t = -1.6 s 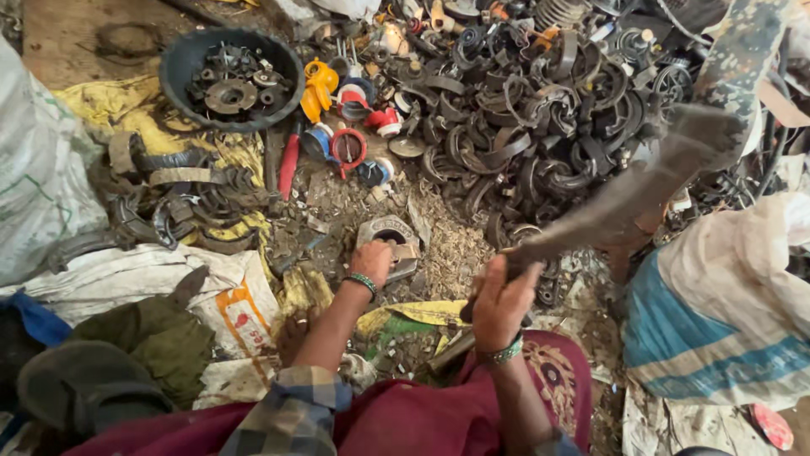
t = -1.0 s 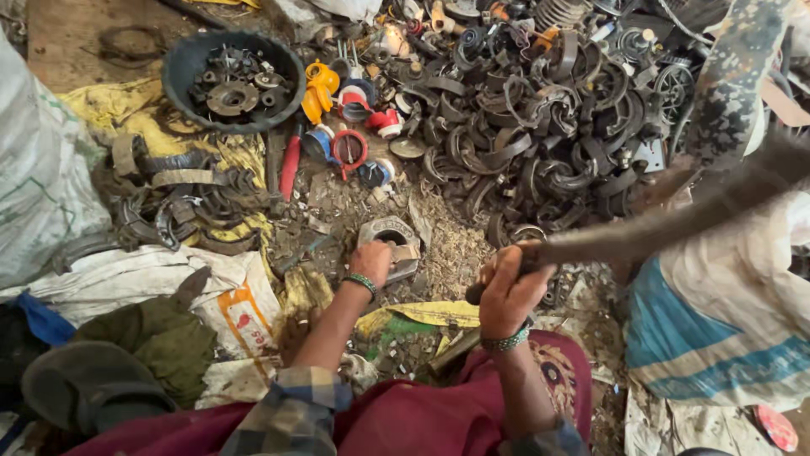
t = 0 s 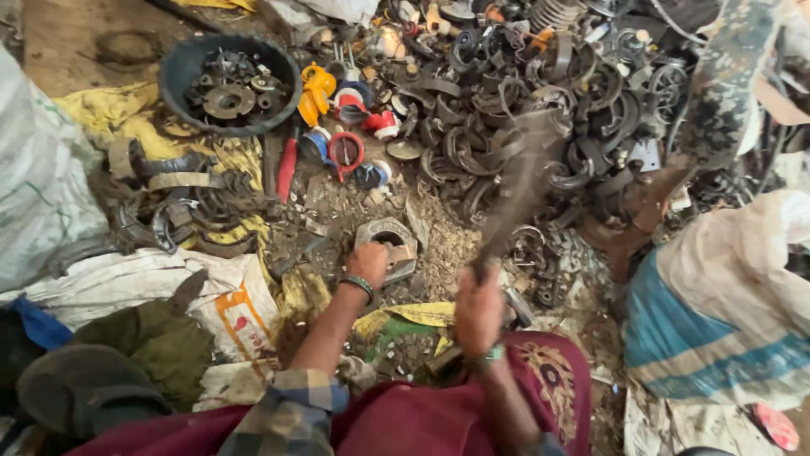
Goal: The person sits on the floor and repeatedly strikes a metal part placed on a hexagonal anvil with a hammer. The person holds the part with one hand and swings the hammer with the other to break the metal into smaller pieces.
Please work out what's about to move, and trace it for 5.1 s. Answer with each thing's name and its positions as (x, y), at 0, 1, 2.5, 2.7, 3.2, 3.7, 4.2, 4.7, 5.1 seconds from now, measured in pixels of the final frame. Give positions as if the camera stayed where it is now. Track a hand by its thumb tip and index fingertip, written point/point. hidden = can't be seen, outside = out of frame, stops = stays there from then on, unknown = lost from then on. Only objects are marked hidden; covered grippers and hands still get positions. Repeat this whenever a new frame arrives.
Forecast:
long curved machete: (514, 200) (437, 255) (654, 267) (420, 247) (455, 216) (557, 236) (604, 256) (455, 242) (622, 240)
right hand: (466, 277)/(474, 276) (429, 297)/(440, 296) (504, 271)/(505, 262) (425, 300)/(432, 295) (439, 284)/(448, 283) (470, 280)/(469, 289) (486, 277)/(489, 276) (440, 296)/(451, 296) (511, 267)/(498, 277)

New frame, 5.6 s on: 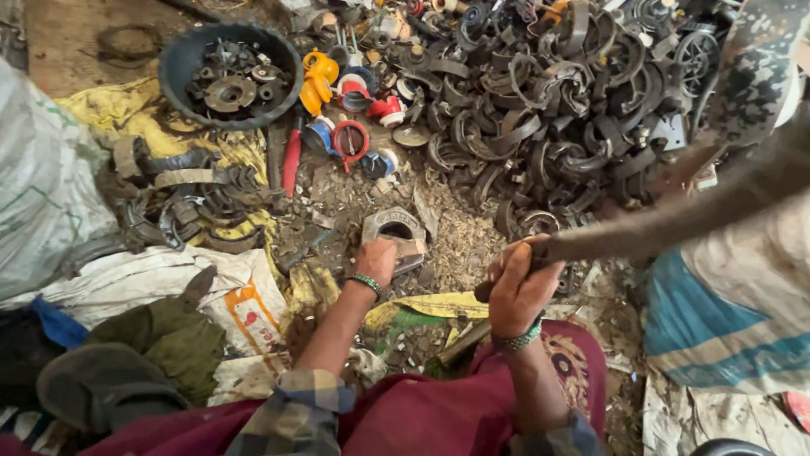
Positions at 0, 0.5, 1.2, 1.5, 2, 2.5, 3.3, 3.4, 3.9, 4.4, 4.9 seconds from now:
long curved machete: (658, 231) (581, 197) (613, 252) (454, 239) (423, 247) (429, 238) (474, 202) (535, 199) (443, 223) (443, 240) (444, 239)
left hand: (388, 251)/(385, 254) (385, 251)/(382, 253) (392, 255)/(386, 254) (387, 250)/(387, 250) (389, 248)/(387, 253) (388, 252)/(387, 253) (382, 247)/(381, 248) (384, 249)/(383, 250) (386, 249)/(383, 249) (408, 256)/(389, 243) (385, 225)/(371, 245)
right hand: (517, 259)/(516, 256) (496, 263)/(498, 263) (488, 281)/(484, 279) (447, 294)/(458, 293) (431, 301)/(438, 298) (436, 296)/(444, 296) (458, 281)/(470, 283) (477, 269)/(486, 268) (444, 298)/(455, 296) (438, 291)/(448, 294) (436, 292)/(445, 293)

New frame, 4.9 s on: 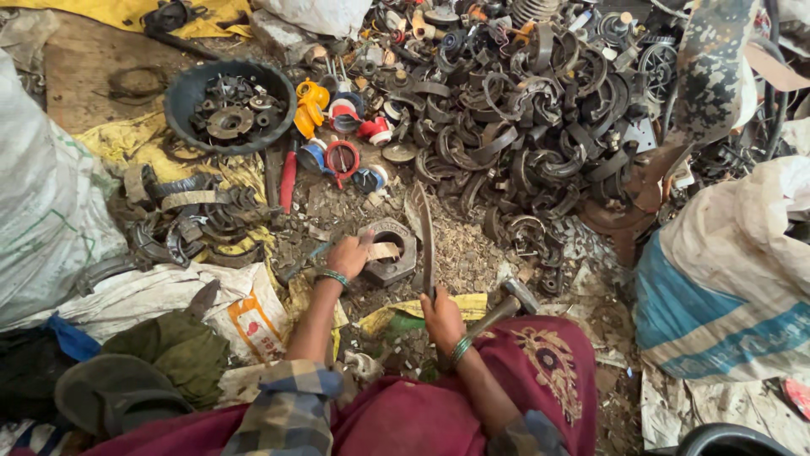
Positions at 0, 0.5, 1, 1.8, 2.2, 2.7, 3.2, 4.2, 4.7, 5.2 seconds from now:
long curved machete: (428, 243) (405, 261) (414, 253) (495, 198) (413, 249) (406, 247) (410, 255) (528, 259) (559, 261) (568, 261)
curved brake shoe with tan lining: (382, 251) (389, 261) (399, 262) (403, 262) (404, 269) (398, 259) (399, 262) (381, 254) (380, 257) (380, 262)
left hand: (372, 233)/(361, 254) (379, 241)/(369, 260) (393, 243)/(383, 263) (392, 240)/(385, 261) (393, 241)/(385, 258) (388, 250)/(381, 260) (386, 243)/(379, 258) (367, 247)/(359, 257) stops
right hand: (423, 294)/(432, 295) (411, 313)/(420, 308) (418, 297)/(428, 294) (457, 281)/(461, 282) (410, 297)/(424, 291) (413, 299)/(423, 296) (421, 300)/(427, 297) (437, 298)/(442, 296) (453, 286)/(452, 287) (447, 295)/(450, 292)

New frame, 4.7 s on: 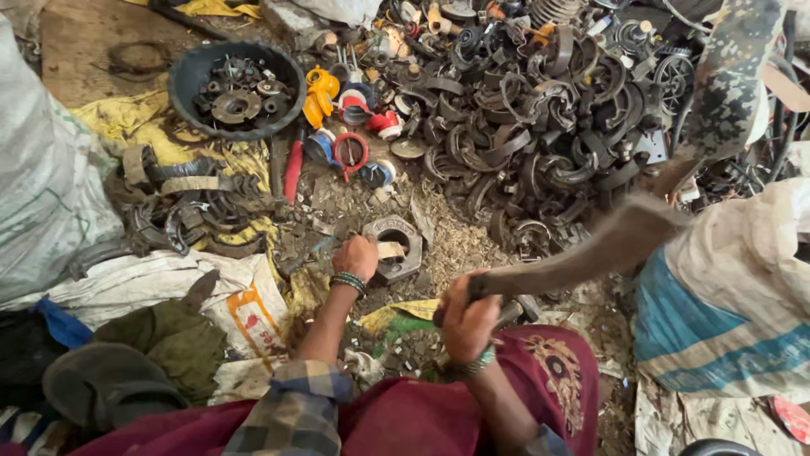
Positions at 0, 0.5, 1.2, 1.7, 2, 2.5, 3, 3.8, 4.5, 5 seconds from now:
long curved machete: (572, 263) (581, 263) (415, 264) (460, 227) (467, 202) (415, 222) (429, 238) (531, 223) (395, 244) (478, 244)
curved brake shoe with tan lining: (387, 251) (387, 255) (390, 251) (390, 260) (383, 250) (388, 247) (385, 257) (396, 260) (384, 251) (405, 235)
left hand: (375, 237)/(368, 253) (373, 238)/(364, 255) (375, 236)/(366, 255) (374, 244)/(366, 260) (370, 248)/(358, 264) (375, 237)/(364, 260) (370, 243)/(364, 256) (387, 235)/(376, 255) (376, 246)/(370, 253) (389, 216)/(379, 247)
right hand: (464, 283)/(462, 284) (457, 292)/(460, 289) (413, 305)/(422, 306) (424, 291)/(431, 289) (445, 284)/(455, 285) (418, 295)/(431, 291) (425, 290)/(434, 291) (448, 272)/(457, 267) (412, 302)/(422, 292) (447, 293)/(455, 289)

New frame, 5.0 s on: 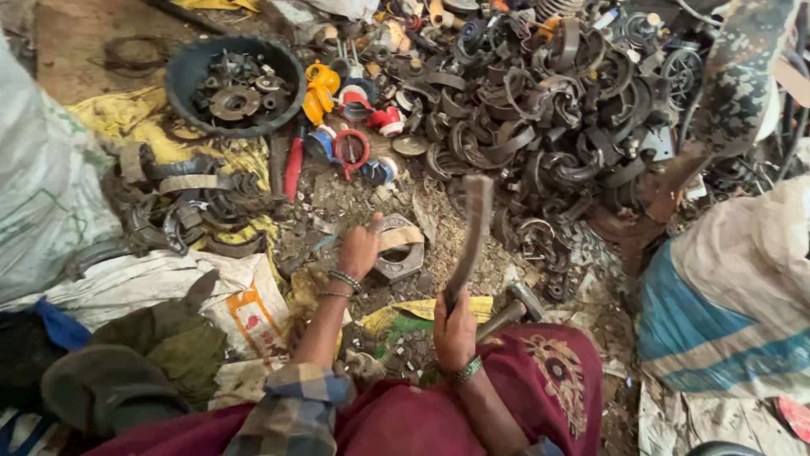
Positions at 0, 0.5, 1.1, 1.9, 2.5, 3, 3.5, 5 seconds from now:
long curved machete: (471, 247) (450, 243) (422, 233) (448, 230) (428, 243) (428, 232) (431, 234) (418, 254)
curved brake shoe with tan lining: (397, 237) (395, 237) (400, 247) (387, 263) (382, 254) (392, 250) (403, 246) (398, 258)
left hand: (381, 218)/(371, 249) (397, 275)/(396, 262) (395, 273)/(394, 274) (381, 277)/(376, 271) (379, 278)/(365, 260) (374, 260)/(376, 253) (384, 251)/(384, 252) (374, 259)/(375, 260)
right hand: (440, 296)/(448, 292) (433, 296)/(442, 296) (425, 289)/(435, 285) (433, 286)/(444, 284) (425, 293)/(436, 290) (429, 290)/(439, 284) (431, 288)/(441, 280) (425, 305)/(438, 299)

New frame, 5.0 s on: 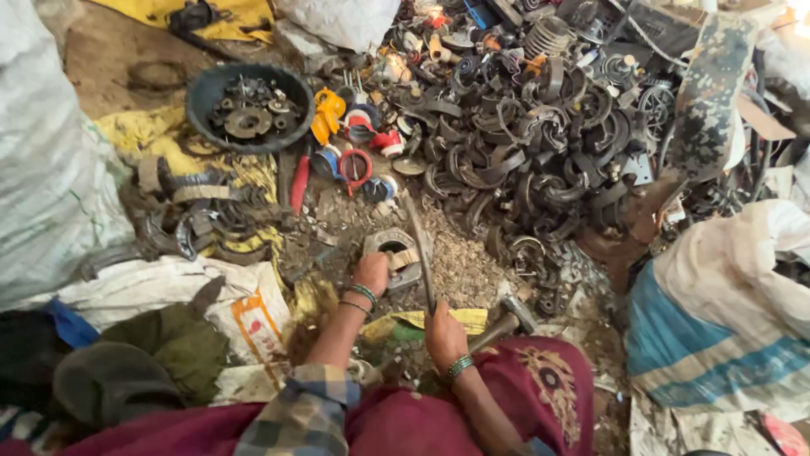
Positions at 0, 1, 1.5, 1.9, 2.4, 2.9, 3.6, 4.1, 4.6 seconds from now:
long curved machete: (421, 253) (430, 241) (430, 244) (428, 251) (443, 250) (432, 237) (412, 249) (442, 235) (453, 238)
left hand: (378, 260)/(379, 260) (374, 264)/(370, 271) (379, 260)/(378, 264) (380, 261)/(383, 261) (399, 267)/(397, 245) (390, 225)/(377, 248) (390, 236)/(378, 257) (391, 236)/(378, 260) (395, 240)/(383, 261)

